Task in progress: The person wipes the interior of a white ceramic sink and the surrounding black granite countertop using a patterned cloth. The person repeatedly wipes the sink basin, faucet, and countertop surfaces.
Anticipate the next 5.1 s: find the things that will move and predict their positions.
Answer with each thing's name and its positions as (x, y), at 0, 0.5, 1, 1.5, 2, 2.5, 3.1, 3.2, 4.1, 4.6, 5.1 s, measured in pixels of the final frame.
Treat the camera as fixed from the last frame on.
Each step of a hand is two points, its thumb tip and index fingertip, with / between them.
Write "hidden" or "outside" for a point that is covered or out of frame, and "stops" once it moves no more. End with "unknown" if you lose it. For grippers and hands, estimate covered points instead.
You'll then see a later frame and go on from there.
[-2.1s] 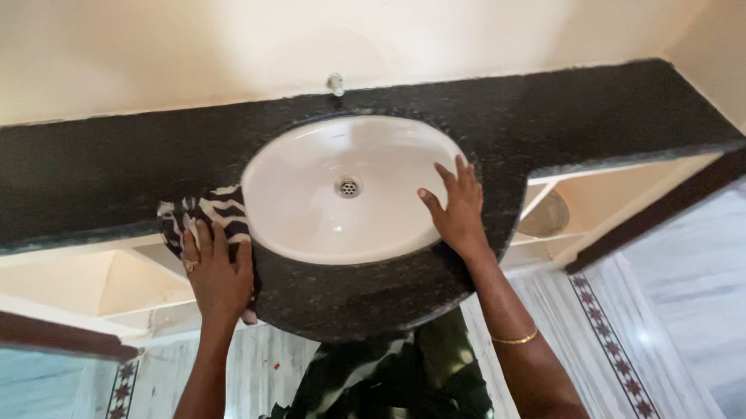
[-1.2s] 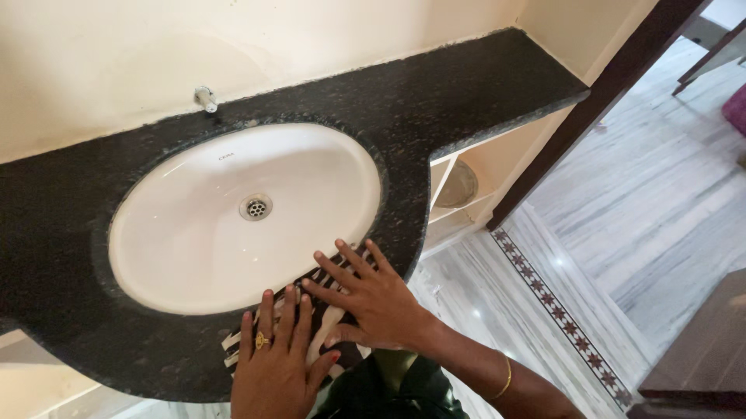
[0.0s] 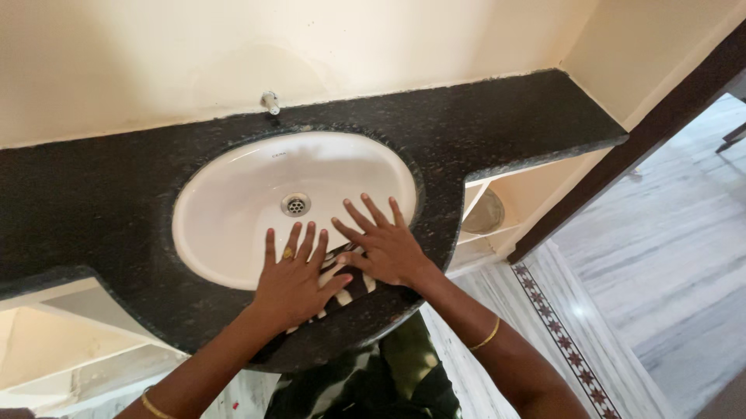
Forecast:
zebra-patterned cloth: (340, 279) (319, 322) (355, 277) (272, 325) (381, 292) (282, 309) (371, 306) (373, 292) (326, 329) (296, 291) (304, 319)
left hand: (345, 279)/(321, 231) (331, 368)/(304, 302) (358, 289)/(337, 235) (280, 362)/(249, 305) (383, 312)/(367, 258) (285, 314)/(257, 260) (368, 332)/(353, 276) (369, 312)/(357, 258) (327, 368)/(305, 305) (283, 279)/(266, 240) (290, 362)/(274, 311)
right hand: (339, 262)/(334, 220) (330, 371)/(318, 304) (359, 285)/(353, 236) (285, 364)/(260, 307) (379, 315)/(377, 264) (285, 322)/(276, 269) (370, 338)/(363, 285) (372, 320)/(367, 271) (333, 370)/(319, 323) (295, 290)/(285, 251) (305, 368)/(285, 328)

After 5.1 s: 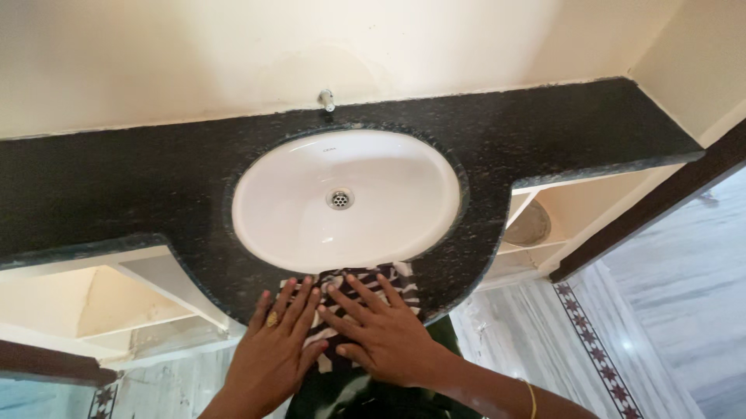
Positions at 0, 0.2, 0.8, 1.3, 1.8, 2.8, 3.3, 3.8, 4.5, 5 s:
zebra-patterned cloth: (340, 303) (401, 299) (480, 212) (496, 130) (489, 162) (332, 347) (226, 278) (197, 177) (267, 300) (416, 286)
left hand: (324, 343)/(313, 292) (384, 326)/(375, 276) (477, 209)/(473, 180) (495, 128)/(495, 107) (483, 160)/(485, 139) (331, 376)/(326, 322) (219, 284)/(216, 246) (195, 181)/(185, 156) (256, 312)/(247, 270) (410, 305)/(402, 261)
right hand: (338, 350)/(321, 310) (398, 321)/(386, 282) (483, 205)/(483, 180) (500, 128)/(502, 110) (491, 158)/(493, 140) (336, 371)/(339, 318) (226, 285)/(232, 245) (202, 182)/(204, 156) (272, 312)/(263, 271) (421, 299)/(417, 261)

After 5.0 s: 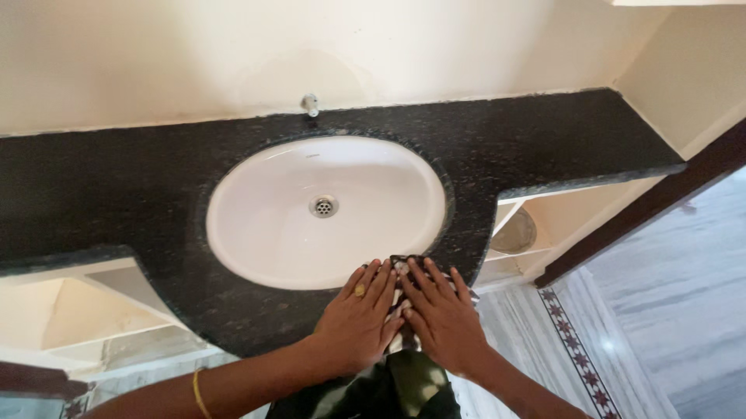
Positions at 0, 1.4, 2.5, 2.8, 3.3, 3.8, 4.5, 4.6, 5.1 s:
zebra-patterned cloth: (404, 298) (406, 313) (167, 229) (193, 162) (339, 136) (443, 176) (384, 287) (397, 294) (404, 243)
left hand: (398, 318)/(391, 273) (394, 342)/(391, 286) (121, 203)/(100, 181) (171, 208)/(141, 184) (179, 215)/(153, 192) (174, 210)/(151, 189) (334, 227)/(329, 202) (390, 242)/(375, 222) (407, 255)/(425, 234)
right hand: (409, 311)/(405, 272) (405, 320)/(404, 277) (169, 250)/(156, 221) (189, 174)/(183, 151) (335, 149)/(337, 121) (433, 175)/(449, 150) (378, 204)/(383, 172) (397, 164)/(401, 139) (411, 121)/(408, 120)

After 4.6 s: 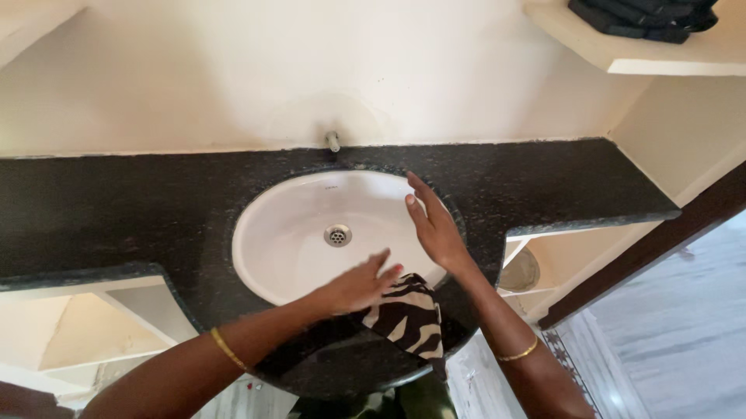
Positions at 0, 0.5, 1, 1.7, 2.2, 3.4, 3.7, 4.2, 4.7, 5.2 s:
zebra-patterned cloth: (408, 317) (411, 270) (393, 238) (378, 302) (254, 251) (417, 213) (433, 249) (376, 310) (427, 255) (404, 204)
left hand: (401, 268)/(385, 250) (413, 282)/(430, 262) (409, 253)/(405, 220) (382, 291)/(384, 282) (268, 274)/(263, 239) (432, 225)/(442, 203) (442, 257)/(455, 234) (388, 295)/(395, 276) (443, 252)/(425, 234) (423, 186)/(385, 194)
right hand: (410, 196)/(412, 174) (420, 158)/(416, 157) (411, 171)/(404, 173) (424, 168)/(426, 184) (419, 171)/(416, 180) (440, 156)/(435, 160) (452, 152)/(445, 157) (446, 156)/(439, 169) (449, 151)/(438, 160) (454, 151)/(442, 159)

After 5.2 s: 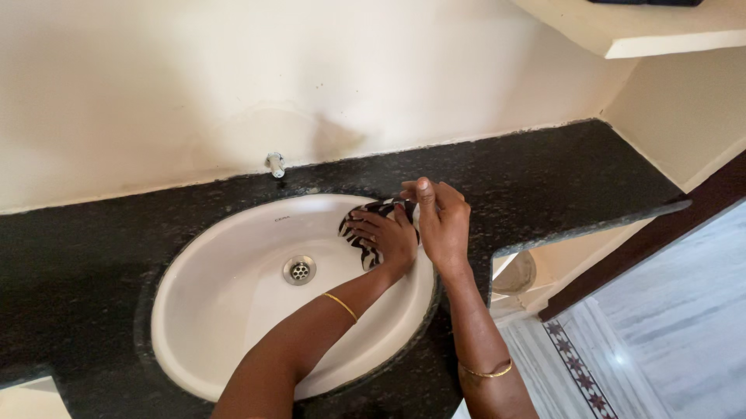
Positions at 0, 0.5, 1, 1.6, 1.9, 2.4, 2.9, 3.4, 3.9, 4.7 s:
zebra-patterned cloth: (375, 230) (388, 243) (381, 355) (174, 296) (223, 241) (307, 236) (376, 223) (413, 300) (403, 365) (389, 315)
left hand: (399, 204)/(355, 215) (414, 223)/(371, 220) (387, 344)/(379, 320) (201, 300)/(207, 250) (243, 249)/(254, 207) (311, 242)/(341, 230) (396, 233)/(399, 199) (423, 300)/(445, 266) (272, 332)/(275, 313) (192, 326)/(182, 277)
right hand: (421, 180)/(409, 186) (422, 177)/(418, 190) (423, 180)/(421, 192) (424, 183)/(420, 197) (419, 181)/(410, 193) (422, 179)/(411, 189) (429, 181)/(414, 186) (436, 174)/(427, 187) (350, 350)/(361, 340) (350, 332)/(345, 307)

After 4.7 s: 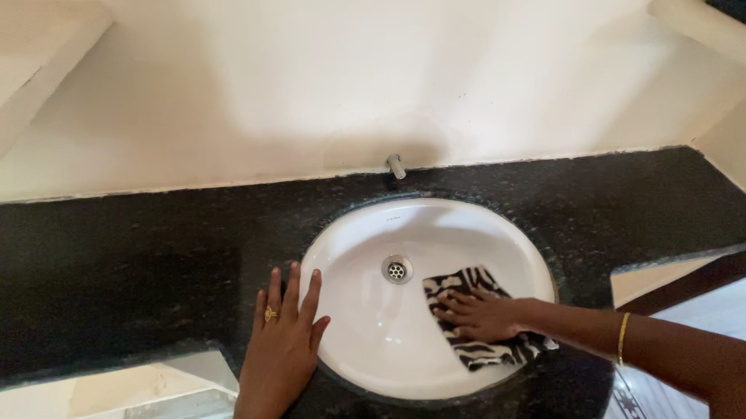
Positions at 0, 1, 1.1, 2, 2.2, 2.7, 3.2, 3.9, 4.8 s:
zebra-patterned cloth: (480, 319) (440, 280) (457, 282) outside outside (300, 375) (271, 250) (357, 190) (514, 221)
left hand: (327, 319)/(318, 269) (317, 320)/(312, 276) (315, 317)/(307, 274) (460, 409)/(416, 338) outside/(480, 398) (350, 376)/(322, 335) (312, 250)/(293, 208) (378, 204)/(392, 180) (550, 241)/(555, 216)
right hand: (451, 333)/(434, 308) (422, 281)/(415, 252) (438, 290)/(433, 259) (503, 299)/(479, 234) (487, 248)/(479, 211) (487, 198)/(478, 187) (503, 195)/(497, 180) (515, 190)/(502, 189) (627, 173)/(595, 180)

